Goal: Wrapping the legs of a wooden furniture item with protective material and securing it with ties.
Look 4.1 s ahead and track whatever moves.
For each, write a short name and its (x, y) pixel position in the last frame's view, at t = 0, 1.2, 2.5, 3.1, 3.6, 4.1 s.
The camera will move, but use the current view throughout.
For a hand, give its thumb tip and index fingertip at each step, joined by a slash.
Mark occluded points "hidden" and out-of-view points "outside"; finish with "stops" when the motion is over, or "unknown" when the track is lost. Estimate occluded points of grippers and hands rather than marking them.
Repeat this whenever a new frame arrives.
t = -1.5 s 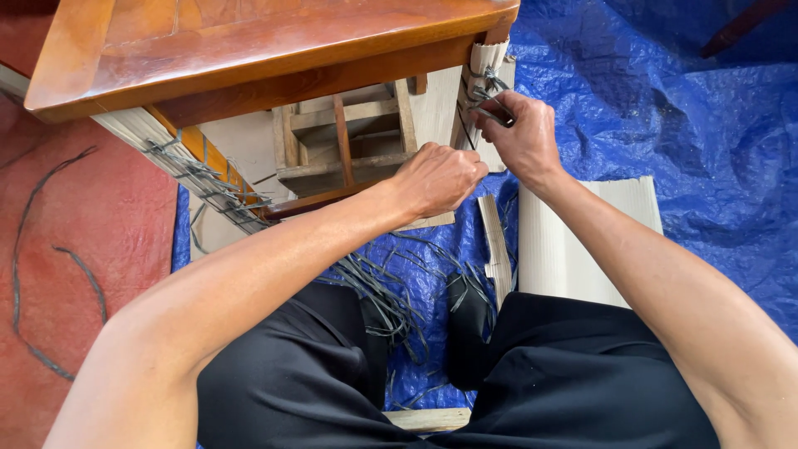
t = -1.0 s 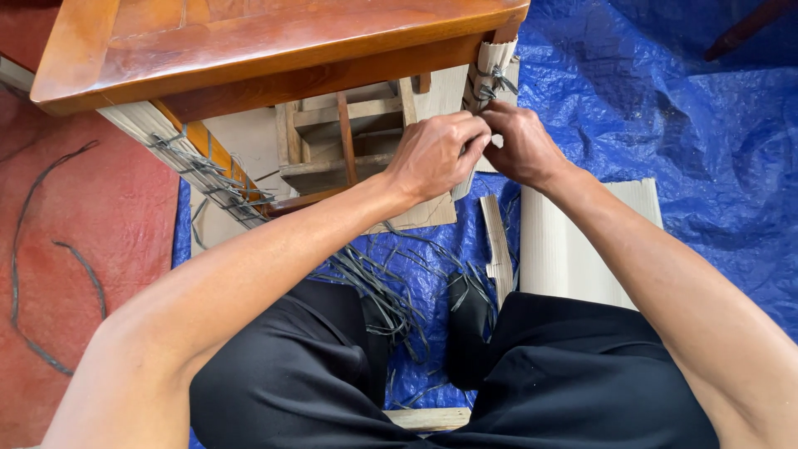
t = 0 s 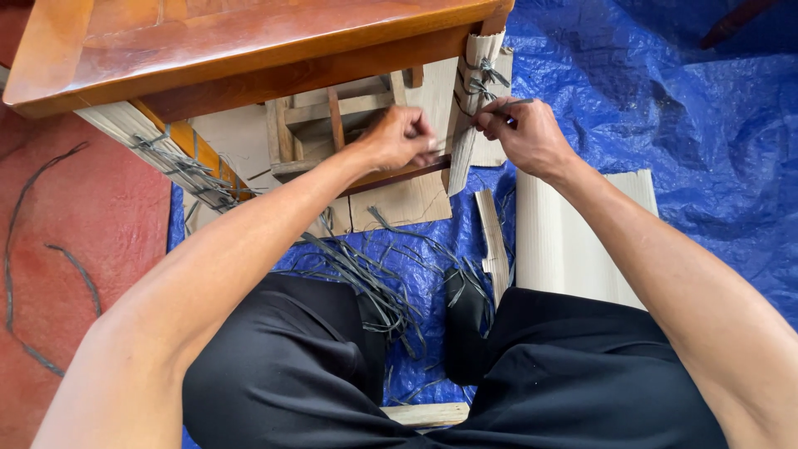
grey plastic tie strip: (471, 118) (488, 127) (469, 120) (482, 117) (487, 112) (492, 113)
left hand: (433, 143)/(430, 143) (481, 120)/(476, 128) (457, 116)/(447, 105) (468, 128)/(462, 114) (466, 119)/(461, 120) (485, 123)/(467, 118)
right hand: (484, 117)/(481, 120) (494, 133)/(502, 126) (512, 156)/(537, 171) (496, 119)/(506, 114) (507, 112)/(511, 118) (503, 109)/(507, 116)

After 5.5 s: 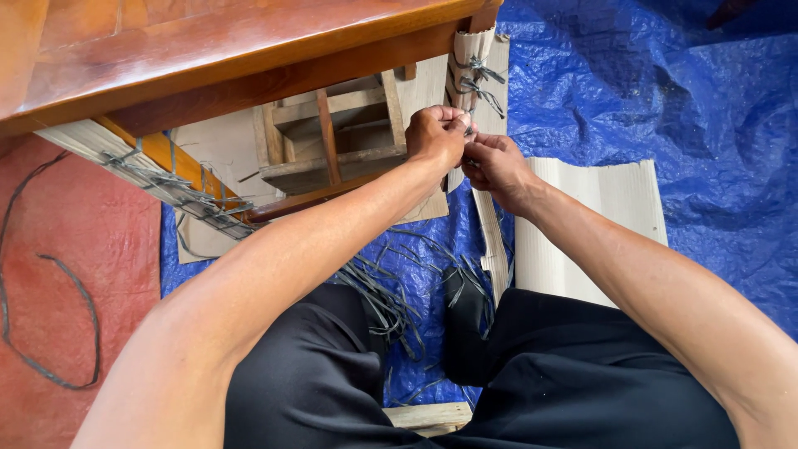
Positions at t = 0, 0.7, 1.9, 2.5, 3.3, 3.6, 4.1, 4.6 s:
grey plastic tie strip: (469, 132) (471, 120) (476, 116) (486, 113) (468, 99) stops
narrow cardboard strip: (493, 243) (493, 243) (493, 243) (493, 243) (493, 243) (473, 253) (498, 249) (498, 249)
left hand: (467, 116)/(465, 120) (464, 119)/(460, 122) (468, 119)/(463, 109) (470, 106)/(466, 106) (357, 180)/(360, 168) (322, 169)/(327, 158) (351, 190)/(348, 175) (422, 262)/(414, 253)
right hand: (462, 145)/(461, 152) (474, 120)/(470, 125) (483, 108)/(477, 124) (503, 104)/(498, 115) (485, 227)/(495, 222) (474, 263)/(493, 246) (406, 252)/(398, 241) (439, 264)/(435, 253)

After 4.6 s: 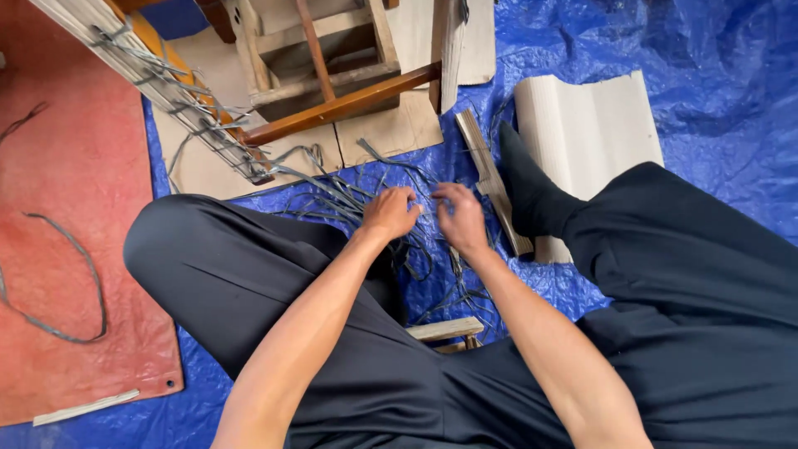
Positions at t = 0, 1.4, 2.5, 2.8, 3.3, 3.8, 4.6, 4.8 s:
grey plastic tie strip: hidden (503, 114) (436, 59) (438, 53) (453, 70) (461, 75) (463, 68) (463, 67)
left hand: (423, 206)/(414, 200) (473, 327)/(467, 321) (414, 58)/(414, 60) (424, 70)/(423, 71) (439, 84)/(435, 86) (459, 87)/(457, 83) (453, 71)/(459, 66) (459, 67)/(454, 71)
right hand: (439, 206)/(435, 196) (500, 117)/(503, 120) (474, 52)/(479, 51) (478, 67)/(482, 70) (471, 75)/(474, 71) (465, 71)/(465, 64) (469, 74)/(466, 66) (471, 74)/(469, 63)

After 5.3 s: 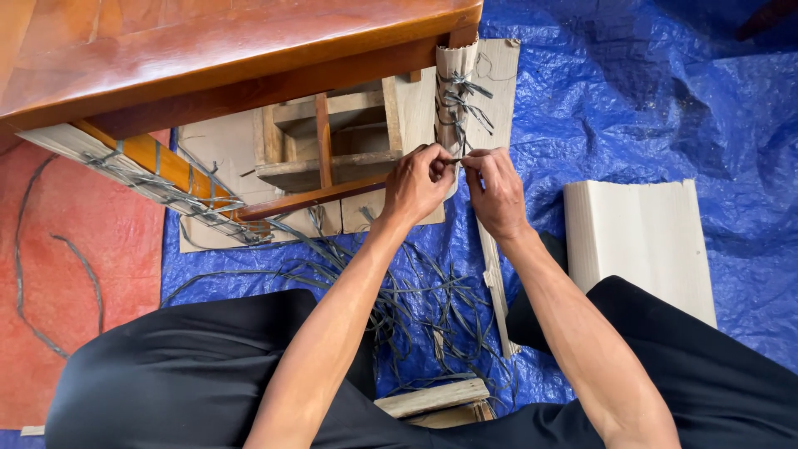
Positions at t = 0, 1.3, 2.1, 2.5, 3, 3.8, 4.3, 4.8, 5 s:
grey plastic tie strip: (458, 160) (422, 142) (451, 163) (444, 154) (450, 155) (460, 157) (450, 158) stops
left hand: (451, 165)/(445, 163) (406, 178)/(411, 169) (453, 171)/(446, 163) (436, 165)/(437, 152) (446, 167)/(446, 165) (452, 162)/(448, 158) (449, 164)/(444, 166) (441, 157)/(441, 161) (431, 158)/(430, 164)
right hand: (465, 166)/(466, 160) (470, 166)/(467, 159) (449, 171)/(446, 158) (447, 160)/(444, 158) (458, 158)/(456, 153) (467, 167)/(468, 160) (458, 170)/(459, 162) (471, 152)/(471, 155) (475, 146)/(477, 152)

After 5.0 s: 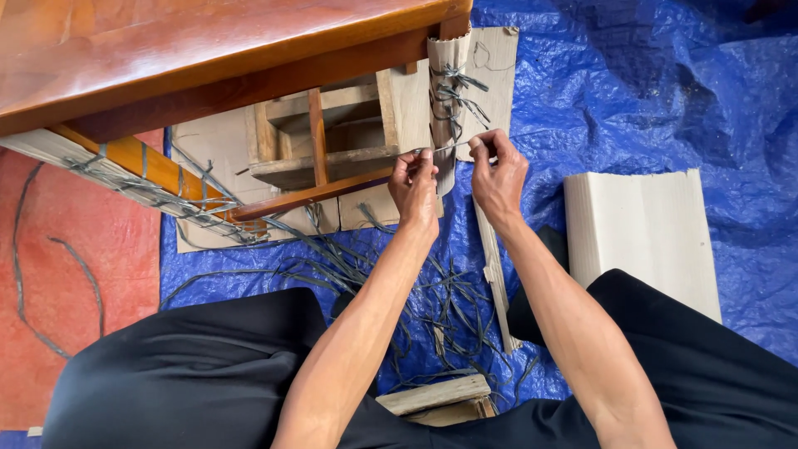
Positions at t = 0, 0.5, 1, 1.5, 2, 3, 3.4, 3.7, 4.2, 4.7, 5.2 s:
grey plastic tie strip: hidden hidden hidden hidden hidden hidden hidden hidden (382, 238) (382, 238) (387, 214)
left hand: (429, 150)/(429, 156) (426, 149)/(425, 152) (444, 149)/(438, 152) (451, 152)/(445, 155) (446, 149)/(448, 153) (448, 154)/(444, 156) (455, 156)/(450, 150) (451, 156)/(445, 156) (432, 159)/(429, 154) (381, 243)/(378, 241) (382, 232)/(381, 236)
right hand: (475, 138)/(476, 143) (470, 144)/(466, 151) (473, 138)/(473, 144) (476, 144)/(476, 141) (451, 165)/(447, 171) (462, 152)/(458, 163) (465, 149)/(462, 163) (462, 148)/(459, 162) (471, 150)/(467, 159) (429, 256)/(438, 246) (421, 231)/(420, 231)

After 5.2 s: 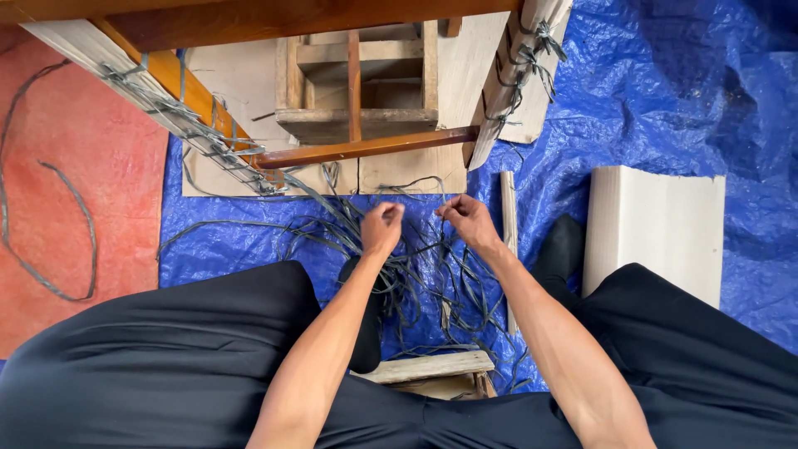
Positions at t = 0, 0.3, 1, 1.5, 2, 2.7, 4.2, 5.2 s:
grey plastic tie strip: (436, 185) (424, 193) (495, 194) (522, 160) (488, 108) (497, 161) (523, 147) (518, 124)
left hand: (403, 207)/(400, 211) (433, 193)/(438, 198) (439, 184)/(438, 186) (464, 122)/(478, 88) (442, 133)/(447, 128) (463, 178)/(462, 177) (483, 149)/(478, 143) (472, 138)/(472, 142)
right hand: (444, 210)/(442, 211) (429, 238)/(428, 235) (543, 153)/(540, 155) (520, 135)/(517, 128) (521, 147)/(519, 150) (504, 159)/(500, 148) (499, 165)/(491, 146) (519, 134)/(519, 141)

